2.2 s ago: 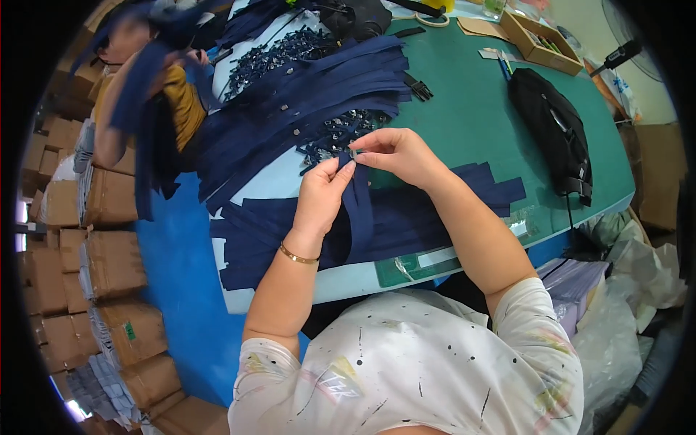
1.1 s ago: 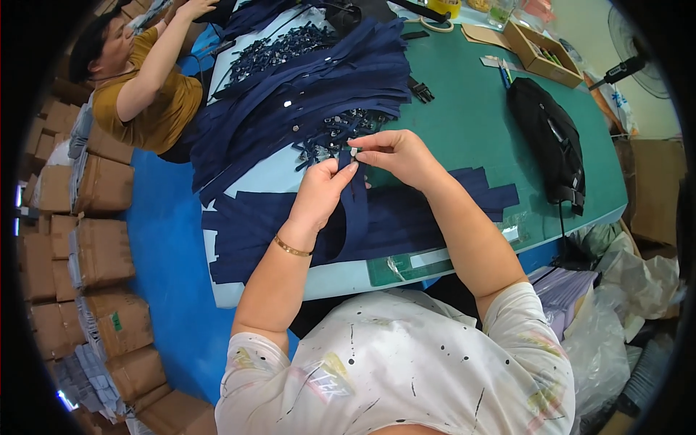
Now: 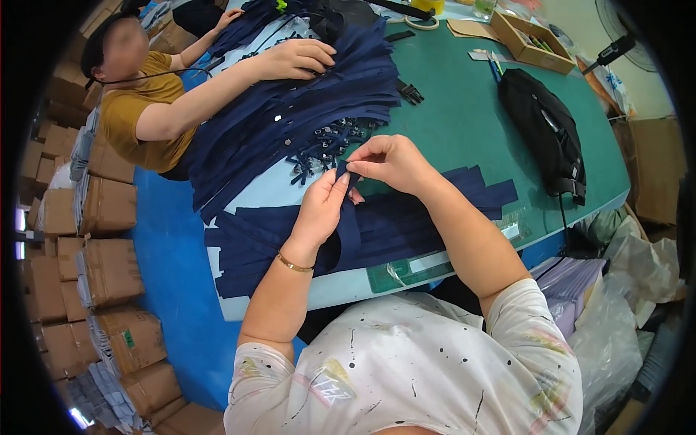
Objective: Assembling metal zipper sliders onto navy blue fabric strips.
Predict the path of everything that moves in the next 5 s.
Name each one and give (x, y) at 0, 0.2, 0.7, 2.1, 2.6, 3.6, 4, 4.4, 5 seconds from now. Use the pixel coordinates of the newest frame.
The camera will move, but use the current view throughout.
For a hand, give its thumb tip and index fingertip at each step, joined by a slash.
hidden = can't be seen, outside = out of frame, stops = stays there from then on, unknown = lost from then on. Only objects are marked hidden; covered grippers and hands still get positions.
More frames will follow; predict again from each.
metal zipper slider: hidden hidden hidden (345, 165) (345, 165) (345, 164) (355, 162) (366, 161) (383, 159)
left hand: (347, 176)/(359, 176) (345, 177)/(357, 180) (343, 178)/(354, 181) (343, 174)/(355, 179) (342, 177)/(354, 177) (342, 178)/(353, 177) (342, 179)/(357, 179) (346, 180)/(359, 181) (324, 165)/(345, 153)
right hand: (353, 167)/(353, 163) (352, 171)/(354, 166) (351, 173)/(352, 166) (351, 172)/(352, 163) (348, 175)/(349, 166) (349, 160)/(349, 162) (349, 163)/(349, 167) (349, 168)/(353, 169) (373, 144)/(374, 148)

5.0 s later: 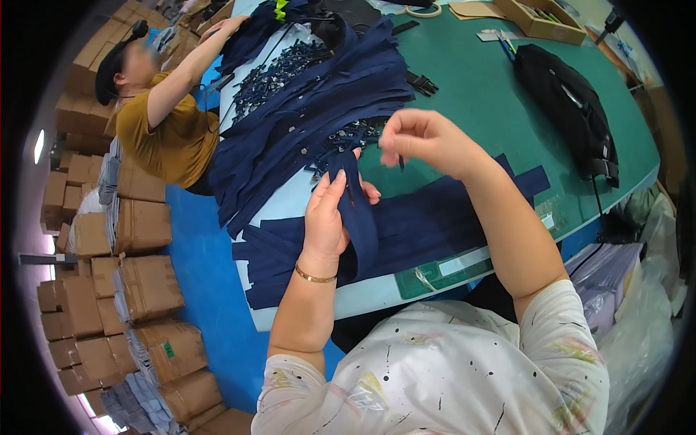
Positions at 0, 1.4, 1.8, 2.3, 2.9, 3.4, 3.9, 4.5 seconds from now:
navy blue zipper strip: (361, 223) (365, 204) (378, 208) (384, 214) (367, 195) (360, 199) (374, 215) (377, 216)
metal zipper slider: (398, 158) (382, 135) (386, 134) (380, 149) (367, 140) (347, 144) (369, 154) (371, 162)
left hand: (338, 171)/(359, 156) (340, 155)/(345, 135) (379, 158)/(377, 146) (383, 160)/(378, 160) (365, 150)/(359, 146) (345, 152)/(343, 136) (364, 164)/(362, 146) (369, 171)/(370, 154)
right hand: (385, 144)/(387, 148) (394, 138)/(387, 140) (395, 128)/(388, 129) (388, 151)/(385, 148) (387, 154)/(379, 121) (369, 153)/(366, 145) (374, 159)/(382, 159) (378, 166)/(385, 165)

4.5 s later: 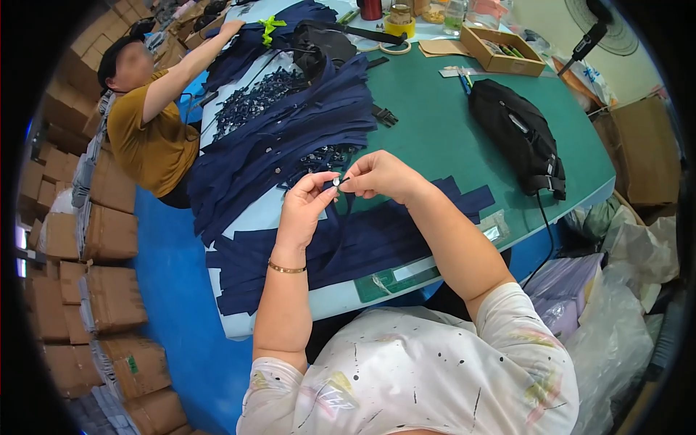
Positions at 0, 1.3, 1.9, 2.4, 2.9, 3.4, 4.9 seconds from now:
left hand: (334, 189)/(336, 175) (334, 184)/(336, 192) (337, 186)/(329, 203) (345, 193)/(334, 210) (338, 189)/(341, 192) (339, 191)/(339, 196) (336, 190)/(341, 200)
right hand: (342, 185)/(348, 184) (344, 180)/(334, 167) (342, 171)/(337, 160) (349, 182)/(344, 175) (347, 180)/(338, 171) unknown

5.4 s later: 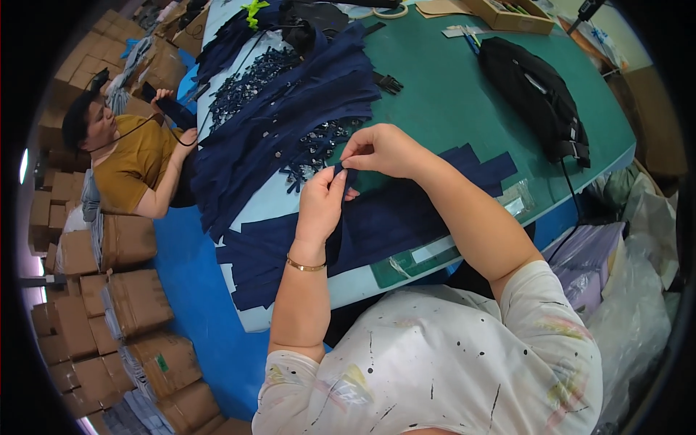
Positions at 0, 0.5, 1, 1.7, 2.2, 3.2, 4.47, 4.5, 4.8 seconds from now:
left hand: (344, 172)/(351, 178) (352, 172)/(358, 176) (350, 169)/(360, 174) (343, 168)/(353, 169) (340, 171)/(353, 172) (344, 169)/(354, 174) (331, 164)/(345, 168) (331, 165)/(345, 168) (339, 166)/(350, 167)
right hand: (351, 163)/(350, 158) (354, 162)/(354, 158) (351, 158)/(351, 155) (351, 161)/(351, 156) (346, 165)/(346, 160) (345, 163)/(344, 160) (342, 148)/(337, 134) (342, 151)/(335, 135) (339, 167)/(340, 159)

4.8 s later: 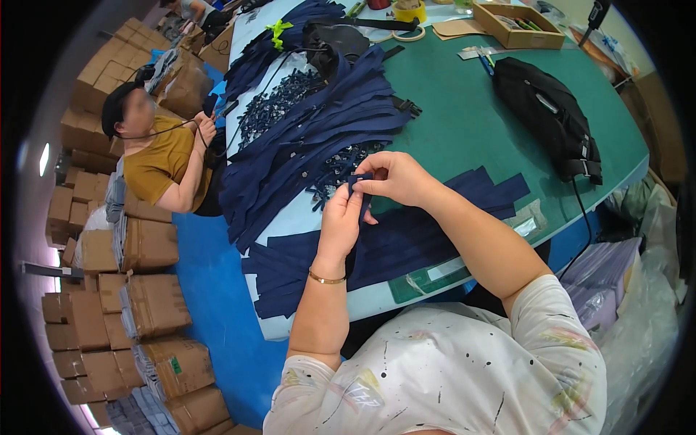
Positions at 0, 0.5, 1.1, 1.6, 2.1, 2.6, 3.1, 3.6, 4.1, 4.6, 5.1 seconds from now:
navy blue zipper strip: (360, 231) (358, 221) (360, 231) (358, 229) (353, 231) (357, 233) (364, 226) (374, 224) (378, 224) (373, 228) (368, 232)
metal zipper slider: (358, 179) (358, 171) (360, 177) (349, 173) (339, 176) (347, 179) (353, 175) (366, 171) (368, 175) (368, 179) hidden
left hand: (360, 186)/(370, 187) (356, 182)/(363, 178) (358, 185)/(363, 186) (352, 183)/(350, 181) (338, 184)/(335, 167) (347, 186)/(346, 170) (343, 186)/(339, 170) (358, 187)/(370, 184) (370, 188)/(379, 190) (372, 187)/(378, 196) (369, 186)/(380, 191)
right hand: (360, 187)/(361, 179) (367, 173)/(364, 166) (367, 179)/(361, 169) (361, 182)/(365, 177) (349, 181)/(353, 182) (355, 186)/(361, 187) (360, 182)/(362, 178) (367, 178)/(368, 167) (372, 178)/(369, 170) (370, 179)/(372, 175) (366, 182)/(370, 176)

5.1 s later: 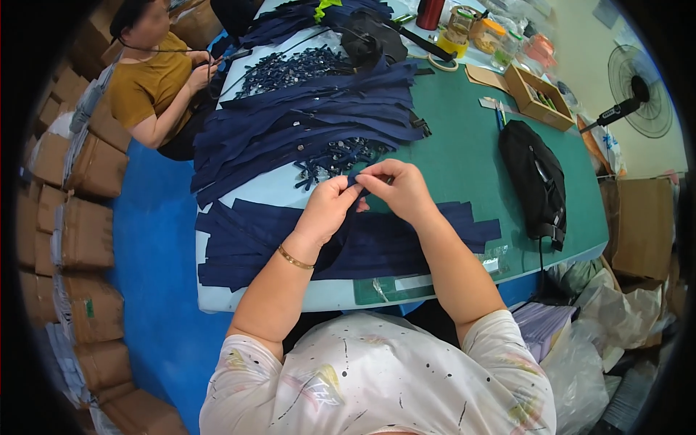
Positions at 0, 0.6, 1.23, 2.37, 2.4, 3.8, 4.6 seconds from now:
navy blue zipper strip: (346, 228) (344, 227) (347, 223) (311, 116) (304, 116) hidden hidden
navy blue zipper strip: hidden hidden hidden hidden hidden (390, 261) (390, 240)
left hand: (363, 184)/(371, 192) (357, 184)/(365, 192) (358, 178)/(364, 182) (311, 129)/(311, 120) (306, 129)/(309, 133) (350, 273)/(349, 263) (368, 253)/(366, 232)
right hand: (362, 179)/(365, 176) (359, 180)/(365, 175) (364, 173)/(361, 157) (367, 47)/(387, 52) (373, 39)/(393, 45) (435, 262)/(449, 245) (441, 232)/(444, 220)

